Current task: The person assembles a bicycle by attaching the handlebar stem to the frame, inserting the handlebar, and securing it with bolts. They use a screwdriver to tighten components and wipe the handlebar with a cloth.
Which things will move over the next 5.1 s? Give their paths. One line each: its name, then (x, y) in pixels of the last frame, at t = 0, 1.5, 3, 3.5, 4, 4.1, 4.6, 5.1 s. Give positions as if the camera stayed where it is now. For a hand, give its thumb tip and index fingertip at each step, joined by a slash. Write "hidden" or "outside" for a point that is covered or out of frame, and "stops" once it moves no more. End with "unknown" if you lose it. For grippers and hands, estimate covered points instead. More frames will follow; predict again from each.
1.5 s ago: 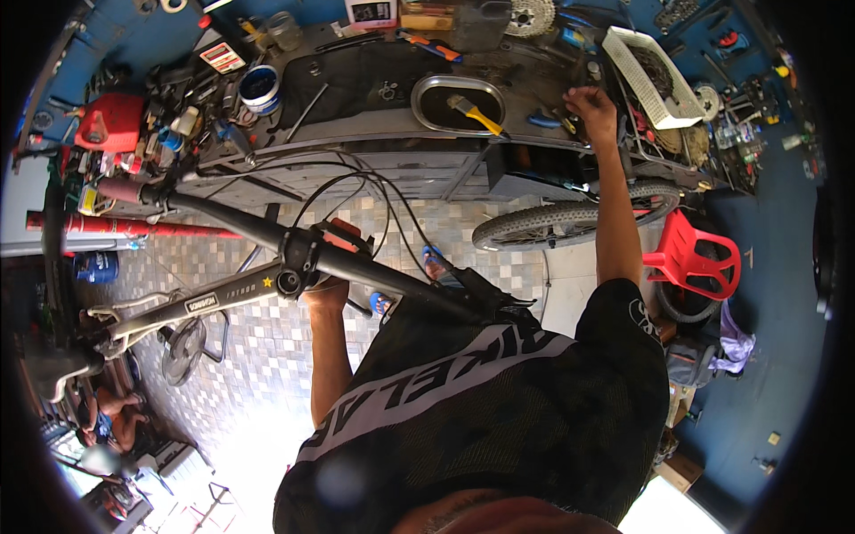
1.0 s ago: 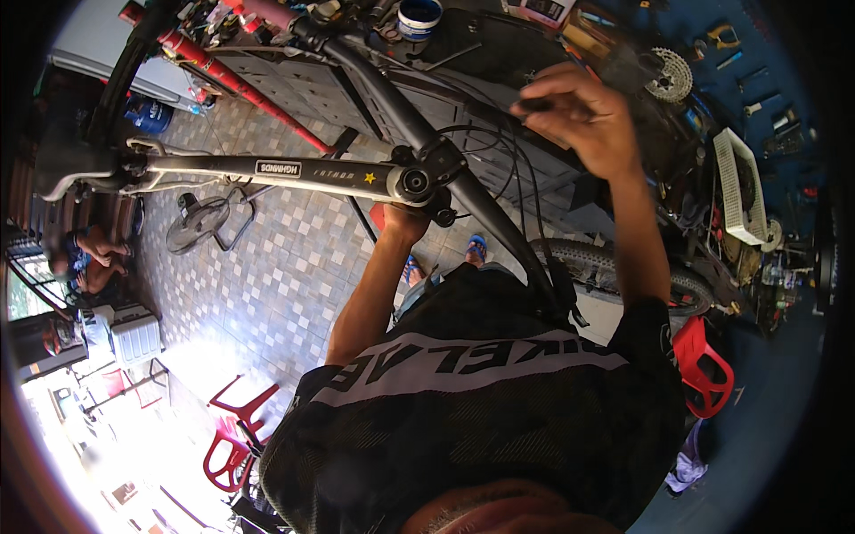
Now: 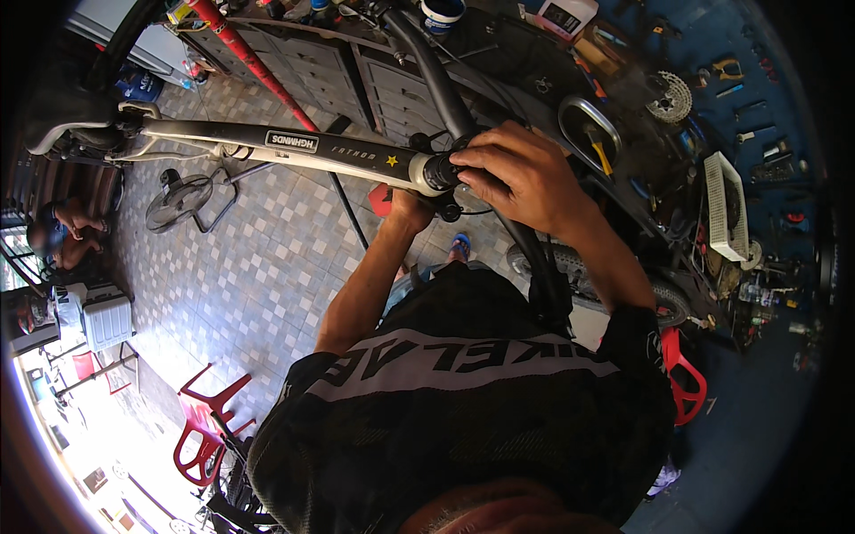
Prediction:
small black headset top cap: (444, 170) hidden hidden (457, 153) stops
red three-way hex wrench: (704, 255) (704, 255) (704, 255) (704, 255) (700, 236) (696, 237) (718, 232) hidden
black bicycle handlebar and fork assembly: (470, 144) (487, 152) (519, 177) (500, 167) (485, 161) stops
left hand: (412, 156)/(438, 153) (400, 159)/(426, 151) (400, 153)/(427, 152) (409, 158)/(435, 160) (392, 167)/(415, 165) (391, 167)/(414, 164) (400, 207)/(410, 219) (460, 165)/(454, 143)
right hand: (465, 182)/(459, 159) (442, 168)/(454, 153) (420, 172)/(442, 157) (685, 171)/(689, 170) (688, 240)/(695, 238) (691, 238)/(694, 240) (737, 241)/(734, 237) (447, 156)/(439, 142)

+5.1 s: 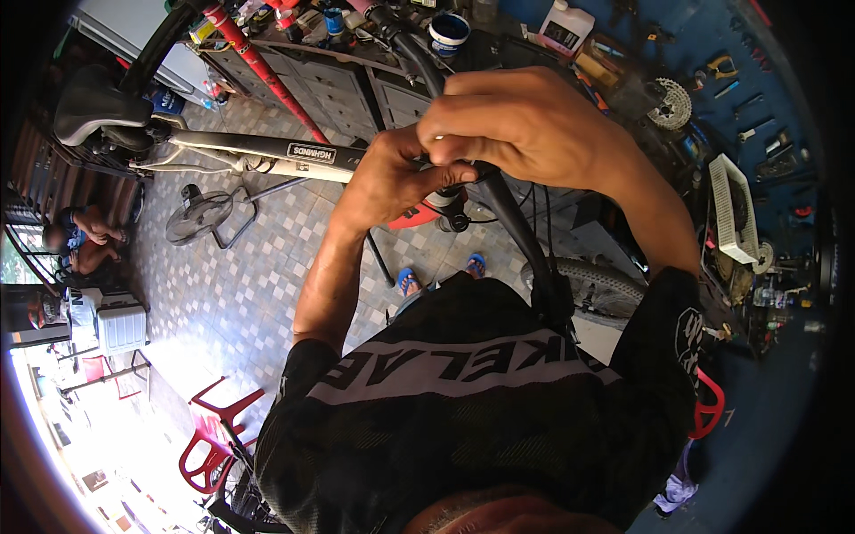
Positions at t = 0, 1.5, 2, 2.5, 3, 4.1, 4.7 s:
red three-way hex wrench: hidden (458, 129) (460, 139) (459, 150) (465, 150) (449, 173) (454, 157)
left hand: (463, 170)/(456, 151) (437, 145)/(446, 141) (451, 162)/(449, 151) (466, 176)/(468, 159) (467, 171)/(469, 156) (465, 174)/(472, 161) (463, 176)/(471, 162)
right hand: (445, 154)/(438, 143) (471, 138)/(468, 92) (469, 153)/(478, 117) (487, 162)/(472, 137) (527, 122)/(508, 107) (535, 173)/(489, 179) (545, 161)/(514, 164)

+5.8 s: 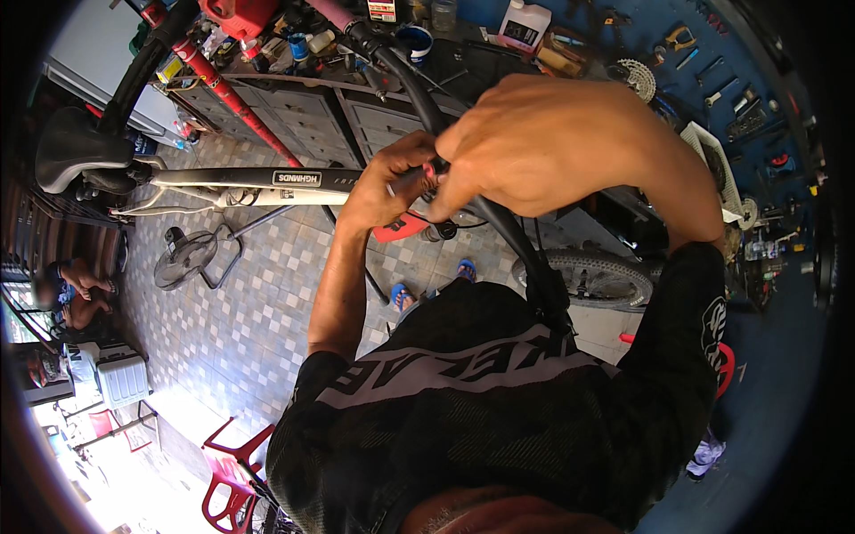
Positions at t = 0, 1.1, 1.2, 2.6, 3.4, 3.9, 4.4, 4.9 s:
red three-way hex wrench: (433, 175) (450, 163) (448, 162) (454, 173) (408, 122) (447, 164) (464, 178) (435, 138)
left hand: (445, 180)/(450, 169) (459, 199)/(434, 167) (457, 198)/(433, 166) (448, 196)/(434, 168) stops
right hand: (502, 170)/(476, 179) (478, 158)/(425, 140) (478, 156)/(424, 143) (468, 170)/(461, 147) (464, 159)/(431, 145) (465, 171)/(431, 142) (470, 166)/(462, 148) (488, 169)/(445, 156)

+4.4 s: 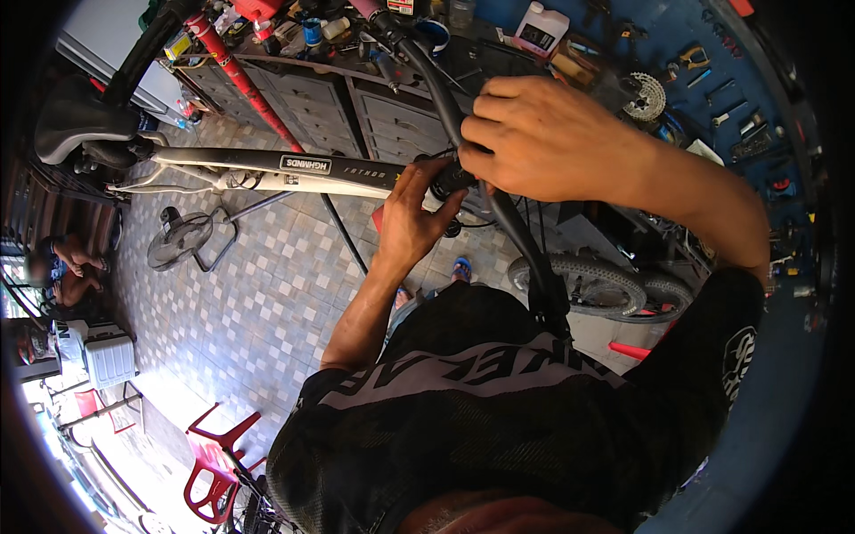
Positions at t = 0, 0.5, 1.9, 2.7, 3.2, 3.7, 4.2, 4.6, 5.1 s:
red three-way hex wrench: (481, 176) (454, 135) hidden (472, 183) (642, 42) (645, 186) (638, 194) stops
dark grey cloth: hidden hidden hidden hidden hidden (667, 216) (669, 218) (705, 241) (602, 307)
black bicycle handlebar and fork assembly: (488, 184) (488, 184) (488, 184) (488, 184) (486, 166) (463, 170) (464, 170) (431, 174) (480, 163)
left hand: (460, 196)/(447, 162) (459, 195)/(446, 162) (447, 199)/(442, 164) (426, 238)/(425, 226) (453, 207)/(452, 201) (434, 210)/(434, 203) (434, 206)/(438, 207) (418, 212)/(418, 208) (416, 278)/(410, 263)
right hand: (490, 164)/(483, 146) (509, 170)/(467, 152) (488, 157)/(466, 143) (493, 180)/(482, 148) (611, 62)/(613, 40) (634, 196)/(635, 181) (664, 213)/(681, 224) (724, 247)/(727, 246) (605, 334)/(614, 326)

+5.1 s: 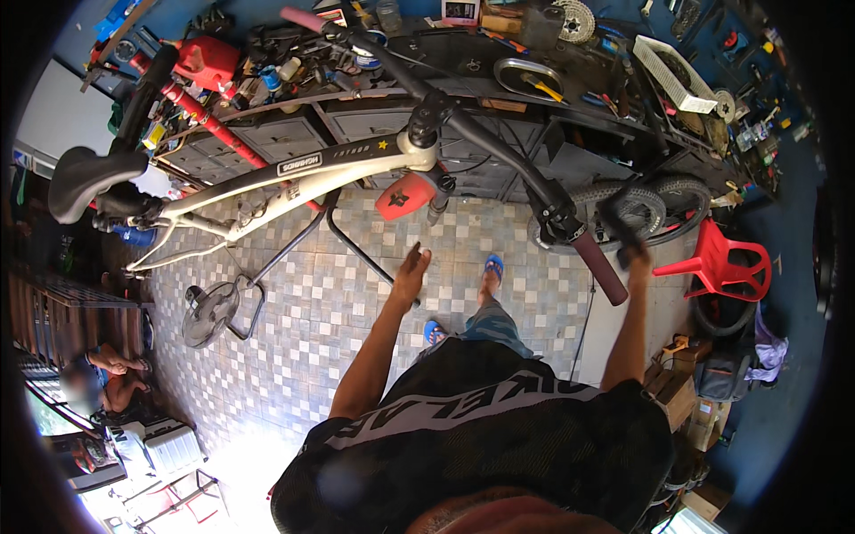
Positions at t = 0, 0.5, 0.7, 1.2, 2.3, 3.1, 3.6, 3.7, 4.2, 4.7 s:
dark grey cloth: (621, 220) (454, 285) (466, 288) (475, 286) (374, 136) (317, 178) (379, 170) (391, 170) (435, 197) (430, 170)
left hand: (434, 248)/(426, 243) (443, 285)/(441, 278) (451, 268)/(447, 276) (470, 268)/(475, 244) (416, 162)/(399, 134) (312, 156)/(302, 145) (419, 164)/(408, 145) (439, 181)/(430, 161) (393, 204)/(388, 173) (434, 161)/(399, 124)
right hand: (635, 243)/(641, 234) (464, 263)/(448, 267) (469, 272)/(459, 286) (472, 264)/(472, 266) (509, 201)/(524, 159) (532, 202)/(527, 167) (532, 210)/(530, 172) (530, 209)/(528, 168) (527, 206)/(523, 165) (528, 202)/(521, 164)

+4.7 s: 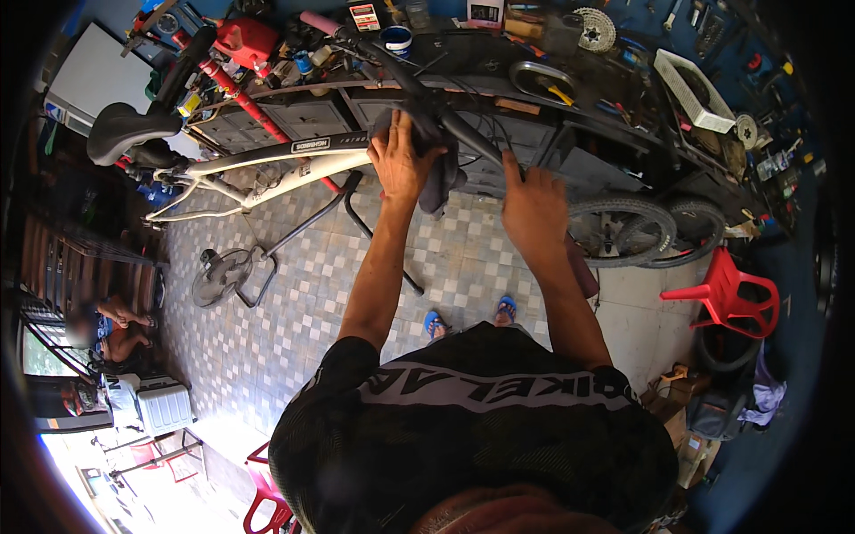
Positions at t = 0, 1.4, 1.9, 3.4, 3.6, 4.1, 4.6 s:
dark grey cloth: (430, 154) (405, 137) (399, 135) (407, 137) (433, 123) (428, 129) (367, 228)
left hand: (436, 147)/(406, 109) (411, 146)/(405, 125) (411, 127)/(409, 114) (412, 112)/(408, 116) (437, 117)/(436, 103) (403, 110)/(397, 102) (377, 221)/(386, 213)
right hand: (517, 190)/(512, 153) (497, 192)/(507, 150) (496, 189)/(509, 150) (490, 196)/(508, 155) (490, 199)/(508, 156) (488, 202)/(508, 161) (441, 229)/(452, 195)

